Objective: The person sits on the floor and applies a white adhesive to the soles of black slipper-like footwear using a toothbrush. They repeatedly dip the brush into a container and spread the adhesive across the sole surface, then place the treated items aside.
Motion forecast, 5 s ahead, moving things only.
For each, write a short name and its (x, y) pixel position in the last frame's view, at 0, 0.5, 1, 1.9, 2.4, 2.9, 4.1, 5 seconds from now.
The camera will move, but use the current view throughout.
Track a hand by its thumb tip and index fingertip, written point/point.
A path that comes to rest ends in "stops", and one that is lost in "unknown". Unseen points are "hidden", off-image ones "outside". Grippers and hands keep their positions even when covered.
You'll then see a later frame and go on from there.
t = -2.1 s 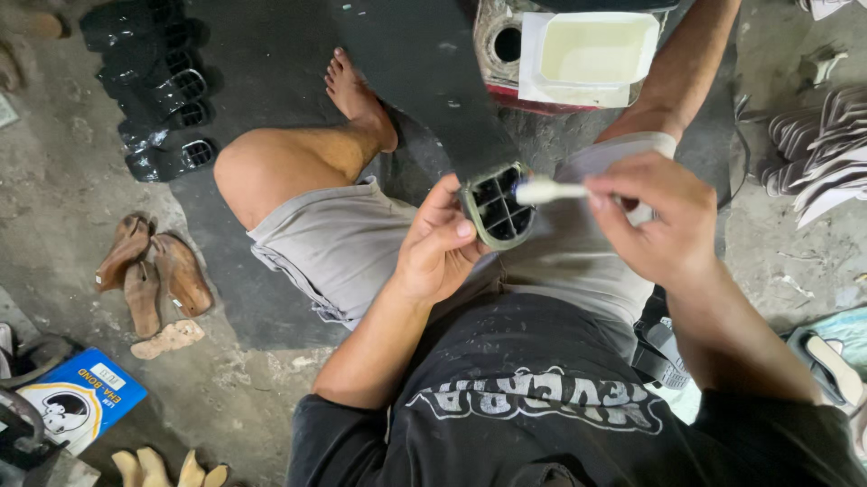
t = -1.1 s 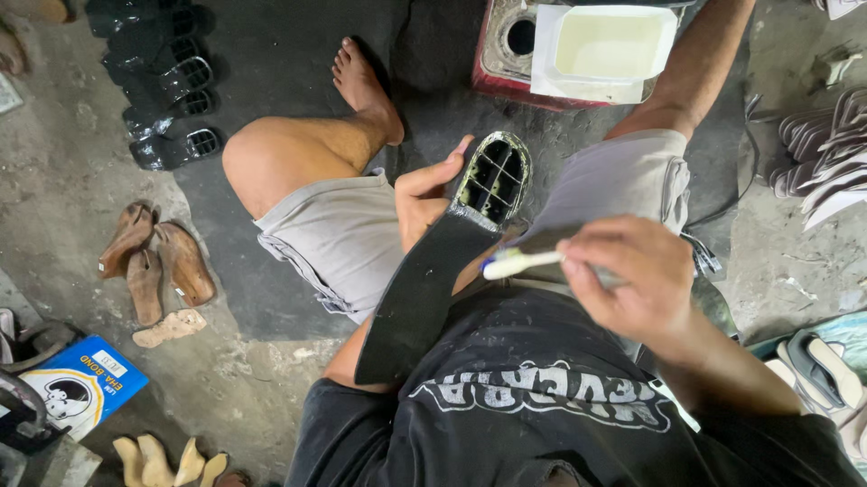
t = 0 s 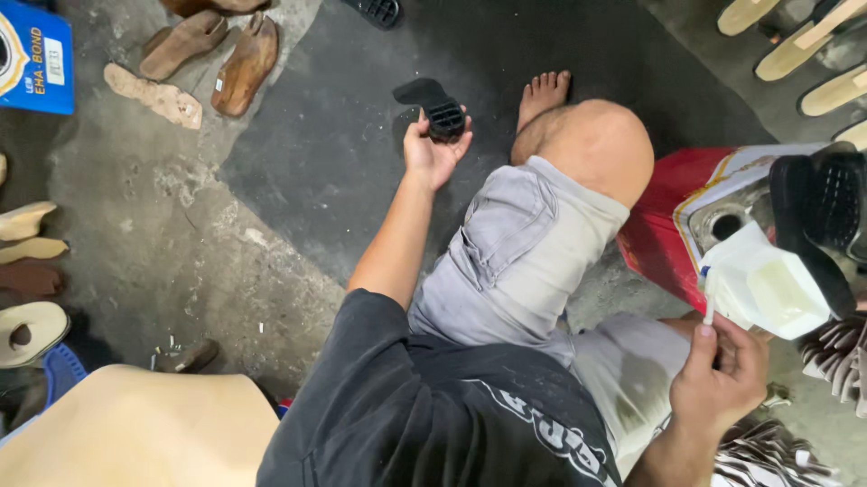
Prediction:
white and blue toothbrush: (709, 304) (758, 315) outside (834, 470) (795, 319) (736, 350) (773, 356) (770, 371)
black sole with grid heel: (433, 108) outside stops
black sole with grid heel: hidden hidden (848, 206) (746, 318) (603, 324) (658, 344) (650, 339) (657, 290)
left hand: (427, 112)/(451, 92) (476, 58)/(470, 53) (599, 169)/(597, 126) (795, 340)/(792, 276) (629, 270)/(634, 306) (657, 256)/(706, 298) (626, 245)/(710, 301) (644, 216)/(696, 262)
right hand: (706, 330)/(716, 323) (735, 314)/(755, 314) outside (783, 412)/(819, 406) (804, 339)/(804, 331) (742, 369)/(758, 357) (778, 394)/(786, 378) (780, 392)/(789, 381)

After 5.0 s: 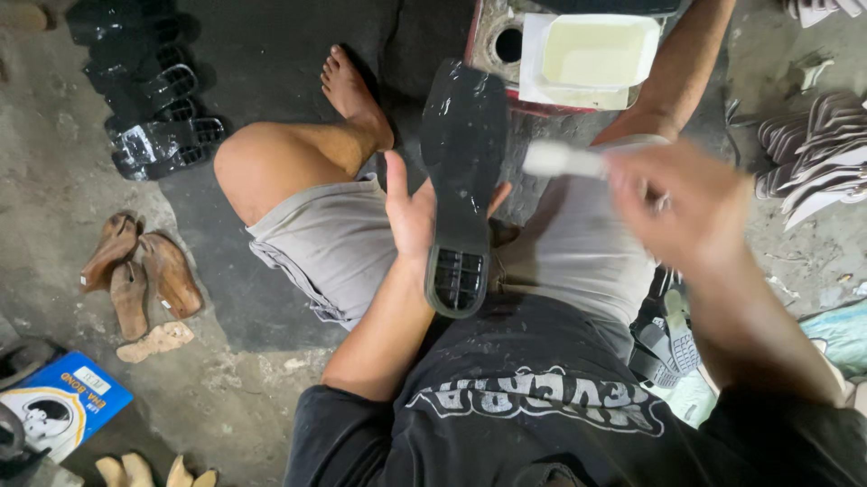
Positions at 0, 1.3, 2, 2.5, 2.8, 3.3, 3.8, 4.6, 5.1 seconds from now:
white and blue toothbrush: (589, 164) (524, 184) (514, 246) (520, 249) (551, 167) (598, 230) (608, 73) (570, 193) (571, 185)
black sole with grid heel: (462, 187) (500, 178) (474, 157) (473, 162) (480, 160) (477, 133) (486, 167) (448, 127) (364, 216)
left hand: (380, 155)/(471, 135) (382, 195)/(491, 147) (353, 200)/(459, 123) (346, 191)/(456, 127) (352, 188)/(466, 129) (400, 172)/(494, 122) (468, 200)/(491, 177) (462, 224)/(467, 185) (482, 250)/(464, 170)
right hand: (614, 172)/(608, 159) (557, 192)/(545, 177) (544, 242)/(538, 235) (544, 241)/(535, 231) (584, 175)/(582, 164) (542, 255)/(548, 217) (632, 91)/(629, 84) (589, 194)/(590, 182) (597, 190)/(602, 182)

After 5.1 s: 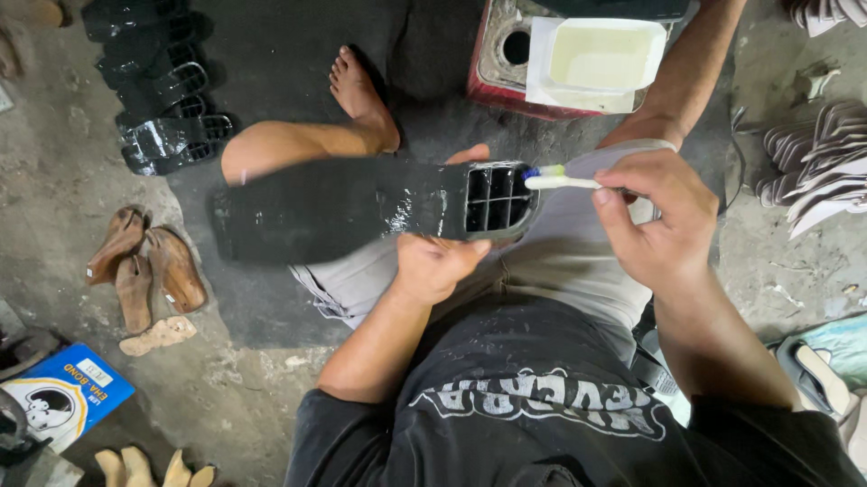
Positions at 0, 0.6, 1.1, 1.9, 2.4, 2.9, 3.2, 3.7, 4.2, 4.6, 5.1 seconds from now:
white and blue toothbrush: (580, 183) (523, 224) (581, 105) (572, 132) outside outside (698, 202) (630, 65) (586, 177) (542, 222) (555, 219)
black sole with grid heel: (373, 207) (436, 262) (227, 226) (174, 115) stops
black sole with grid heel: hidden hidden hidden outside outside outside (625, 109) (497, 245) (509, 215) (517, 222) (499, 219)
left hand: (489, 245)/(473, 165) (513, 211)/(466, 183) (324, 216)/(283, 163) (213, 161)/(221, 152) (342, 263)/(294, 201) (355, 189)/(304, 143) (523, 154)/(591, 58) (500, 267)/(519, 205) (512, 258)/(498, 144) (520, 268)/(510, 146) (504, 270)/(492, 150)
right hand: (605, 189)/(611, 181) (545, 221)/(548, 214) (595, 127)/(600, 119) (593, 150)/(591, 142) (715, 18)/outside outside (670, 111)/(689, 89) (659, 89)/(653, 76) (606, 184)/(601, 166) (568, 212)/(563, 203) (589, 213)/(583, 201)

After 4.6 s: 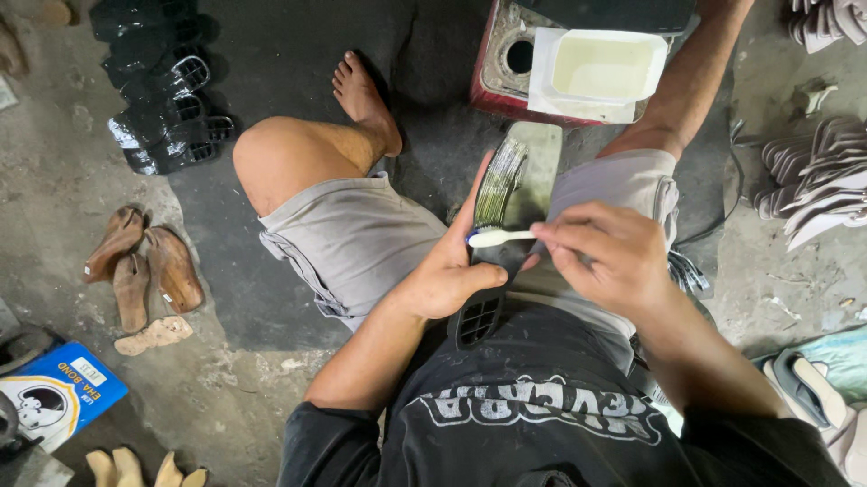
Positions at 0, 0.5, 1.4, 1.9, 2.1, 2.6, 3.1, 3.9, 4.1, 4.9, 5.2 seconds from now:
white and blue toothbrush: (526, 235) (538, 233) (600, 166) (636, 94) (631, 87) (566, 213) (560, 189) (558, 201) (530, 265) (640, 233) (614, 105)
black sole with grid heel: (504, 233) (487, 230) (489, 243) (491, 245) (499, 241) (515, 206) (530, 220) (518, 205) (504, 200) (513, 158) (488, 179)
left hand: (503, 280)/(495, 159) (487, 282)/(477, 162) (474, 290)/(492, 180) (486, 275)/(495, 208) (485, 274)/(495, 212) (491, 265)/(506, 187) (495, 288)/(514, 198) (390, 201)/(509, 174) (370, 202)/(495, 170) (476, 230)/(528, 189) (486, 227)/(497, 185)
right hand: (552, 226)/(547, 216) (573, 227)/(566, 215) (628, 184)/(624, 172) (661, 120)/(653, 111) (657, 95)/(651, 89) (591, 209)/(586, 192) (580, 208)/(578, 192) (575, 224)/(573, 212) (570, 248)/(564, 239) (556, 256)/(557, 220) (629, 145)/(636, 127)

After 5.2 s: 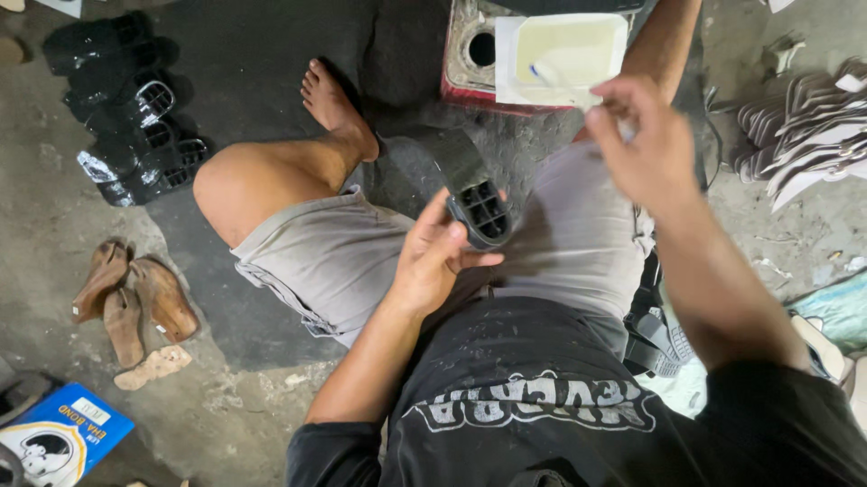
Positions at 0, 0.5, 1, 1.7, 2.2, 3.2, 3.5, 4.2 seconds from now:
white and blue toothbrush: (572, 87) (607, 109) (538, 180) (534, 232) (508, 221) (528, 139) (530, 139) outside
black sole with grid heel: (454, 176) (436, 160) (452, 151) (395, 265) (434, 287) (280, 178) (172, 172) (172, 172)
left hand: (455, 225)/(463, 181) (422, 209)/(437, 159) (442, 233)/(448, 175) (485, 235)/(452, 193) (473, 250)/(448, 249) (199, 214)/(210, 196) (117, 197)/(150, 181) (231, 210)/(226, 199)
right hand: (591, 125)/(596, 107) (625, 116)/(623, 108) (557, 190)/(556, 177) (559, 223)/(559, 212) (529, 236)/(527, 226) (542, 166)/(543, 157) (547, 163)/(548, 157) outside

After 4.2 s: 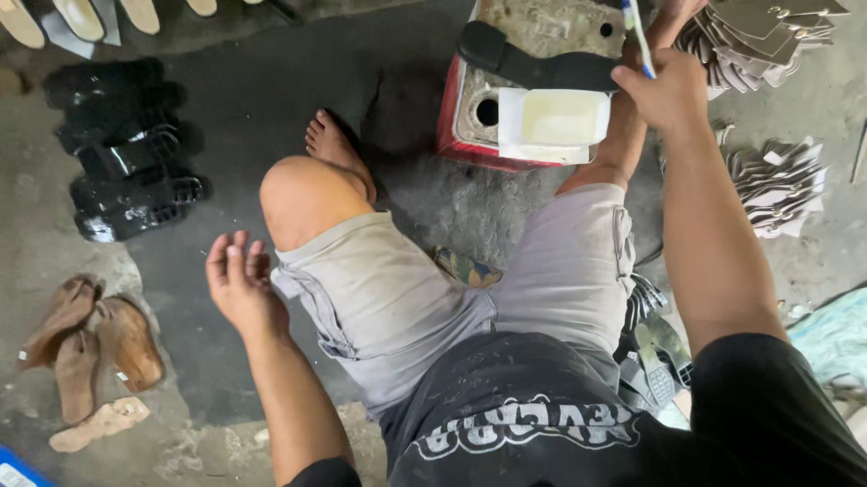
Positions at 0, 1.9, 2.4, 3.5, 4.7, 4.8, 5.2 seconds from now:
white and blue toothbrush: (639, 38) (620, 175) (549, 210) (567, 244) (629, 155) (619, 185) (564, 234)
black sole with grid heel: (542, 65) (494, 263) (517, 276) (498, 276) (497, 251) (499, 244) (525, 246)
left hand: (232, 246)/(225, 236) (496, 273)/(486, 201) (518, 309)/(498, 200) (487, 318)/(473, 205) (483, 296)/(477, 217) (484, 293)/(477, 213) (507, 307)/(500, 216)
right hand: (619, 73)/(639, 68) (616, 192)/(616, 176) (563, 225)/(562, 211) (594, 245)/(589, 231) (650, 167)/(643, 161) (644, 192)/(634, 184) (582, 243)/(581, 233)

